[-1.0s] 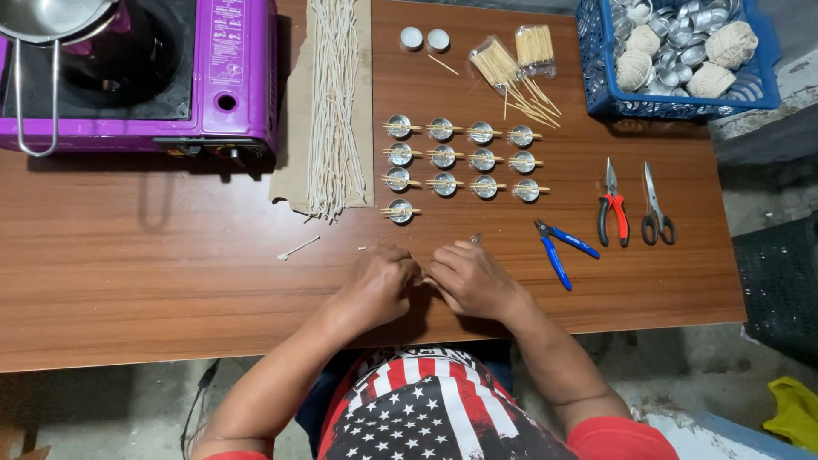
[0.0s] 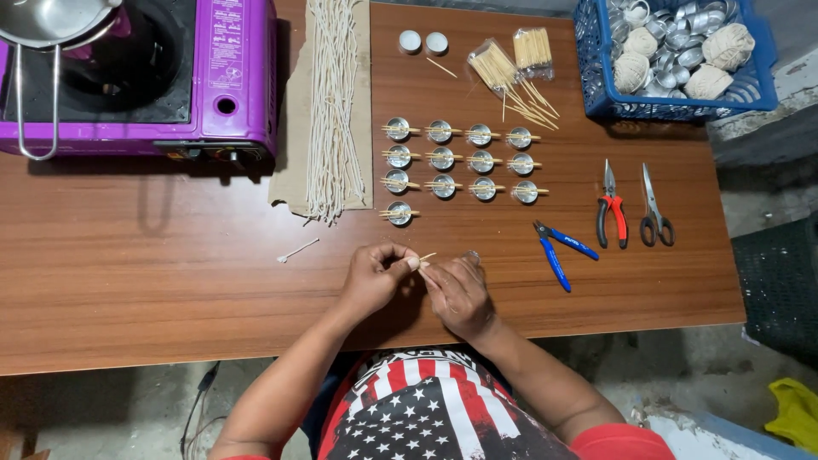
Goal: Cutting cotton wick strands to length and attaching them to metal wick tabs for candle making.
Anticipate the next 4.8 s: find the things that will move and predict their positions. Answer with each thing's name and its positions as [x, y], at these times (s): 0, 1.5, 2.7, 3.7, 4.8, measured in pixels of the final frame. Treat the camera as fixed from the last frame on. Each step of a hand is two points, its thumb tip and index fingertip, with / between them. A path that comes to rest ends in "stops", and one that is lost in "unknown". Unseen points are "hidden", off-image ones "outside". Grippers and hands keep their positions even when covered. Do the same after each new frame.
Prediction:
blue-handled flush cutters: [557, 247] [477, 287] [433, 290] [516, 244] [552, 238]
wooden toothpick wick holder: [421, 259] [413, 244] [418, 246] [412, 243] [416, 258]
small coil of thin wire: [474, 258] [465, 245] [466, 248] [458, 245] hidden
left hand: [414, 261]/[418, 260] [410, 249]/[413, 248] [415, 249]/[416, 249] [404, 248]/[409, 247] [407, 260]/[410, 262]
right hand: [426, 272]/[424, 272] [489, 290]/[453, 274] [437, 285]/[413, 287] [507, 258]/[520, 230] [486, 246]/[481, 238]

